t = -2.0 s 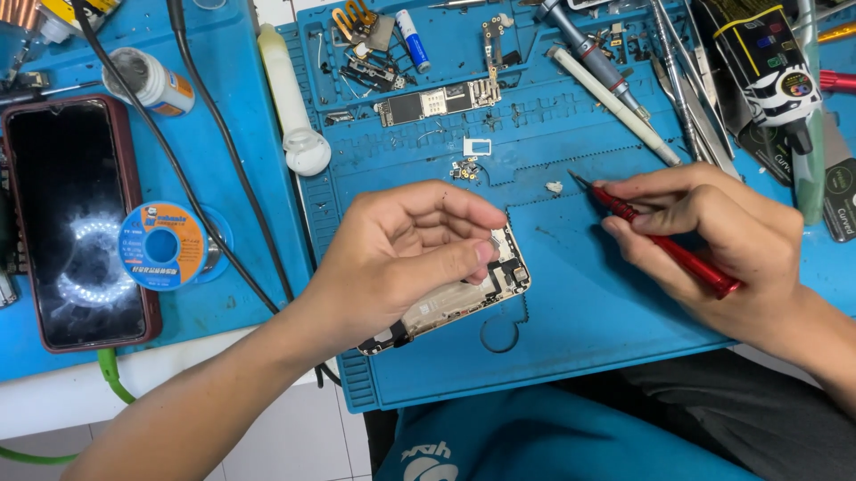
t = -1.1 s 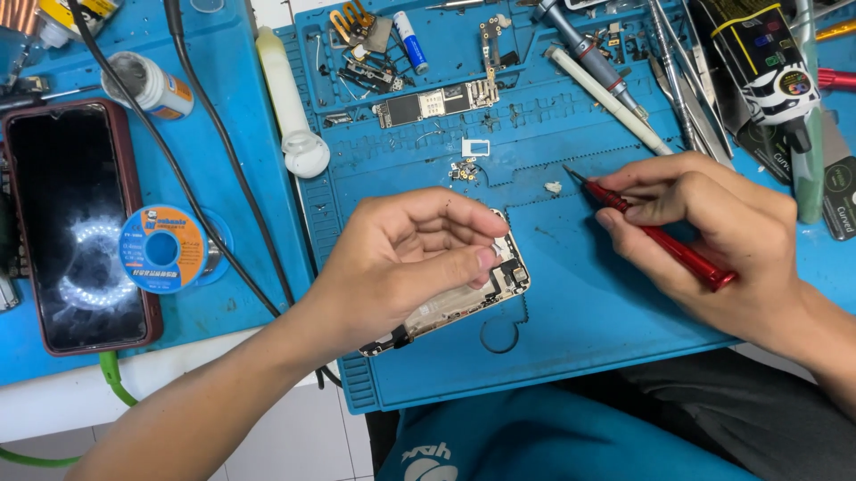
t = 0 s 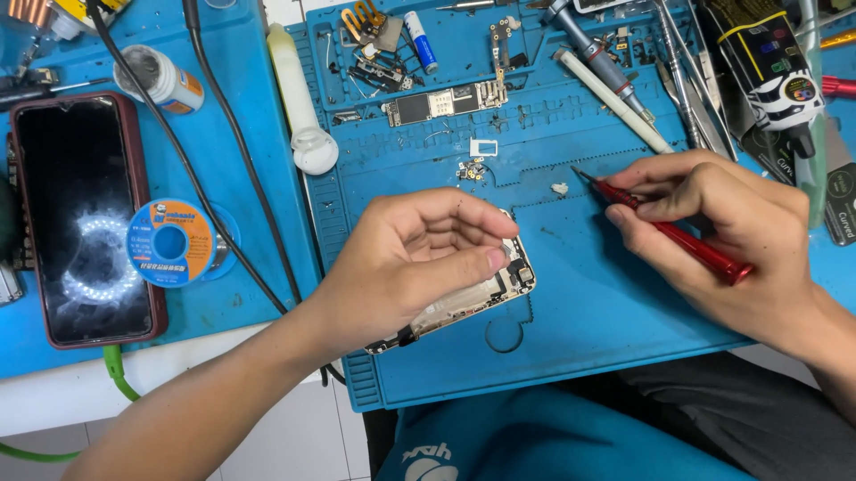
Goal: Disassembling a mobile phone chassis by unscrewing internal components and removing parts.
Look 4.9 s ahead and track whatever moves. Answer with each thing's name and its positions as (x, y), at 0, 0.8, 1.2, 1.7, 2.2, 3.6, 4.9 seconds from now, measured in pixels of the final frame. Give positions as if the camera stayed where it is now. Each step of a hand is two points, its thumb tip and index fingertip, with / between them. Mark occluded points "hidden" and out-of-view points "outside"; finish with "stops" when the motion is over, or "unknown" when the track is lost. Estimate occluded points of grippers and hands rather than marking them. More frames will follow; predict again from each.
red precision screwdriver: (669, 230) (674, 229) (682, 229) (683, 226) (684, 226) (720, 230) (790, 218)
left hand: (505, 259)/(517, 232) (507, 261)/(516, 235) (506, 260)/(517, 236) (508, 263)/(519, 235) (511, 260)/(520, 237) (508, 259)/(526, 219) (512, 264)/(540, 249)
right hand: (618, 224)/(647, 223) (623, 221)/(651, 223) (627, 224)/(660, 227) (628, 218)/(659, 224) (627, 216)/(657, 222) (654, 214)/(693, 208) (694, 235)/(696, 245)

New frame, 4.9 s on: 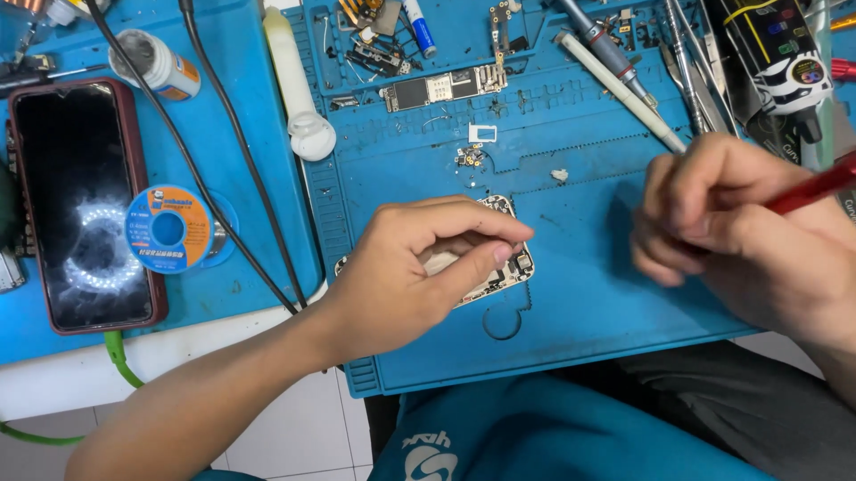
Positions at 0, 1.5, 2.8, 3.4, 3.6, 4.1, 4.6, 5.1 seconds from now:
red precision screwdriver: (782, 203) (597, 252) (580, 287) (747, 147) (726, 152) (659, 168) (736, 75) (657, 124)
left hand: (504, 251)/(532, 237) (505, 253)/(516, 242) (521, 279)/(527, 282) (500, 248)/(502, 247) (502, 243)/(503, 239) (501, 245)/(507, 243) (499, 253)/(503, 257) (499, 257)/(503, 260)
right hand: (686, 222)/(688, 232) (573, 276)/(587, 112) (536, 300)/(523, 260) (658, 183)/(654, 155) (662, 183)/(676, 189) (616, 217)/(624, 177) (676, 94)/(673, 99) (604, 131)/(610, 111)

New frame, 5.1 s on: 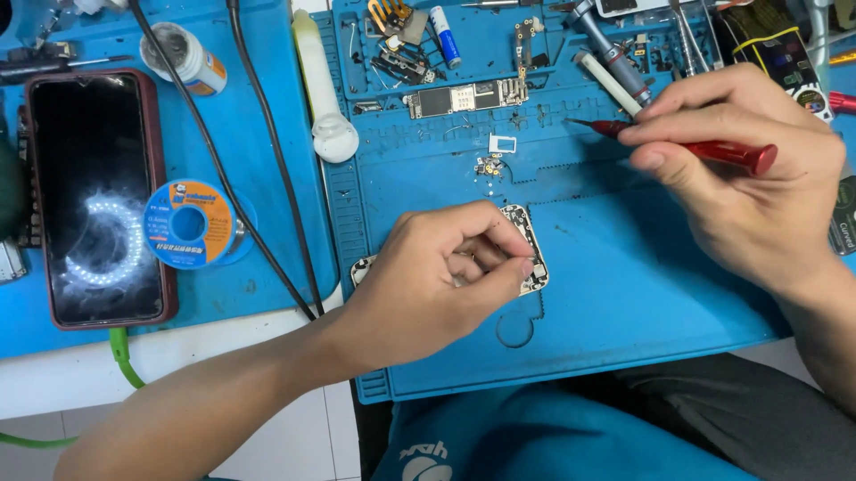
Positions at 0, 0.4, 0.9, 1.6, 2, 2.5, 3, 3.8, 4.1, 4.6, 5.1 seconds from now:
red precision screwdriver: (682, 143) (664, 164) (747, 130) (636, 178) (634, 174) (657, 159) (701, 135) (716, 134) (731, 130) (710, 128) (690, 133)
right hand: (630, 148)/(635, 129) (610, 173)/(623, 143) (713, 133)/(726, 94) (609, 178)/(608, 160) (608, 176)/(606, 155) (630, 154)/(629, 135) (672, 121)/(683, 106) (686, 123)/(676, 115) (700, 117)/(694, 104) (677, 118)/(673, 106) (653, 132)/(652, 114)

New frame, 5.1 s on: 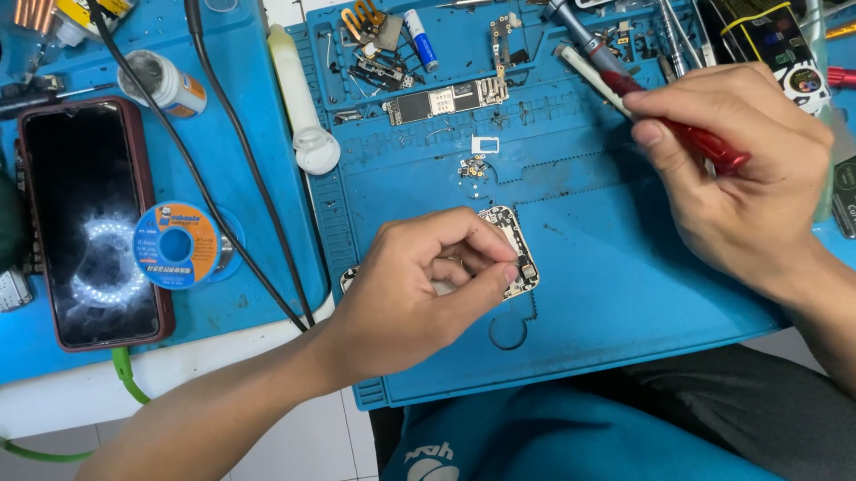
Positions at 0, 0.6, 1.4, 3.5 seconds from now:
red precision screwdriver: (673, 123) (724, 113) (682, 156) (797, 71)
grey precision screwdriver: (593, 48) (593, 48) (593, 48) (722, 33)
right hand: (635, 125)/(633, 105) (689, 105)/(683, 84) (666, 166)/(638, 123) (740, 89)/(764, 38)

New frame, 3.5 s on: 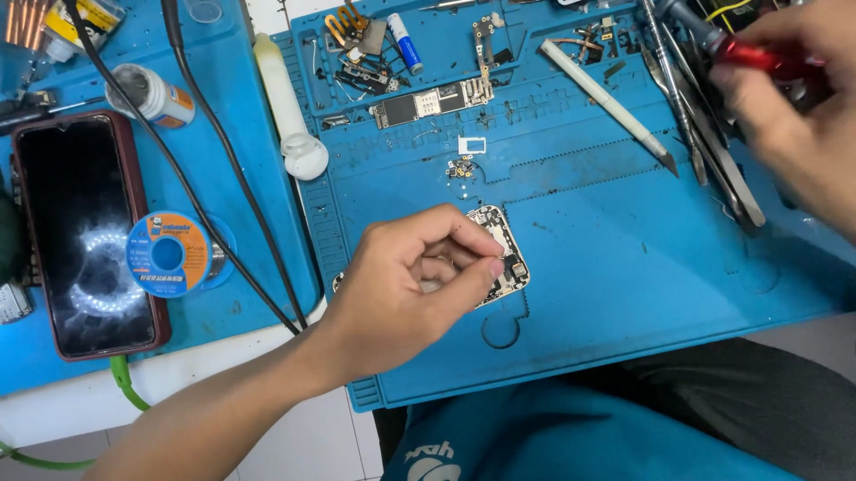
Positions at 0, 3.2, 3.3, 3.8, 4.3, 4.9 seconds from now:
red precision screwdriver: (773, 61) (821, 245) (821, 247) (823, 250) (820, 250) (811, 259)
grey precision screwdriver: (695, 27) (677, 88) stops
right hand: (718, 82)/(740, 31) (722, 229)/(708, 197) (724, 231)/(711, 202) (728, 236)/(711, 205) (735, 246)/(714, 212) (729, 257)/(708, 219)

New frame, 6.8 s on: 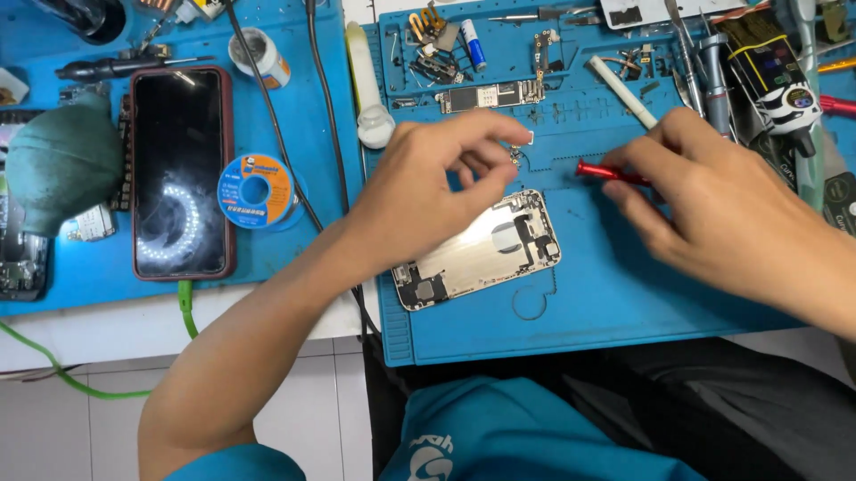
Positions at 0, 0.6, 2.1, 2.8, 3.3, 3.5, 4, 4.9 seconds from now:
red precision screwdriver: (622, 175) (587, 177) stops
left hand: (514, 168)/(528, 145) (553, 237)/(563, 238) (560, 241)/(574, 227) (563, 243)/(580, 240) (546, 225)/(552, 219) (546, 241)/(541, 242) (537, 231)/(546, 247) (540, 249)/(524, 246)
right hand: (616, 196)/(612, 162) (583, 221)/(583, 208) (576, 255)/(575, 249) (581, 253)/(565, 263) (580, 239)/(563, 240) (570, 247)/(563, 254) (562, 244)/(581, 257) (562, 255)/(559, 242)

